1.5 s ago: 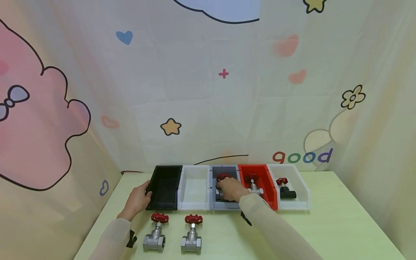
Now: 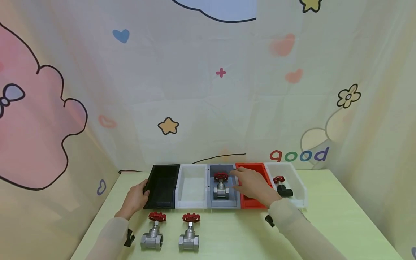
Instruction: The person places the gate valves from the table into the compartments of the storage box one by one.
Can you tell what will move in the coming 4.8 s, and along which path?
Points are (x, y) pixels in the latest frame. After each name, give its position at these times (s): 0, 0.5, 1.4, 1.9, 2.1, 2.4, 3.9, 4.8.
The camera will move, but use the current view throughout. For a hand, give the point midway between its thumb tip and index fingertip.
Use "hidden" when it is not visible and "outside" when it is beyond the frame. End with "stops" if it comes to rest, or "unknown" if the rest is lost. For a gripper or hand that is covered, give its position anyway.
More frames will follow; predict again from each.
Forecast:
left hand: (154, 182) (154, 181) (155, 181) (154, 182) (154, 182) (154, 182) (156, 178) (168, 198)
right hand: (232, 178) (254, 173) (285, 171) (294, 173) (295, 175) stops

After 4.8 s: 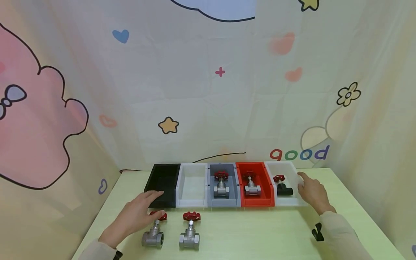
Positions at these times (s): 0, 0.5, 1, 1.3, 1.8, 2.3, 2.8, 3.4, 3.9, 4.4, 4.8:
silver gate valve with red handwheel: (155, 233) (155, 233) (155, 233) (155, 233) (156, 230) (156, 230) (155, 226) (153, 212) (155, 196) (157, 187) (160, 184)
left hand: (169, 197) (169, 216) (167, 225) (166, 229) (165, 233) (166, 233) (165, 228) (163, 215) (164, 199) (166, 190) (170, 187)

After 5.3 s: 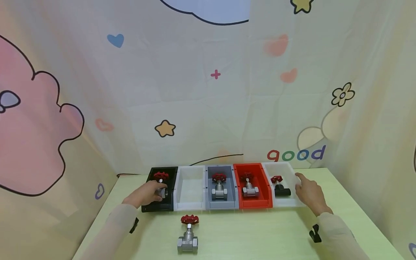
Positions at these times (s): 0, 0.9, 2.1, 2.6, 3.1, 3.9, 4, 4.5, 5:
left hand: (170, 189) (172, 191) (171, 182) (177, 178) (185, 189) (197, 219) (198, 221) (198, 231) (198, 237)

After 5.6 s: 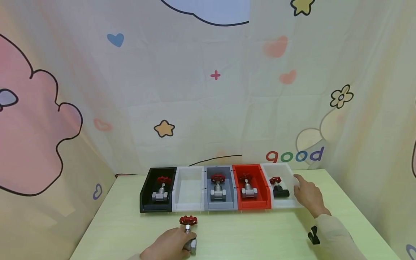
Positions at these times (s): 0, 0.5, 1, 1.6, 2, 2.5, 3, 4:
silver gate valve with red handwheel: (188, 236) (187, 236) (185, 223) (185, 204) (185, 195) (188, 187) (188, 184) (192, 187)
left hand: (197, 239) (197, 238) (193, 226) (193, 208) (193, 199) (195, 190) (196, 187) (200, 188)

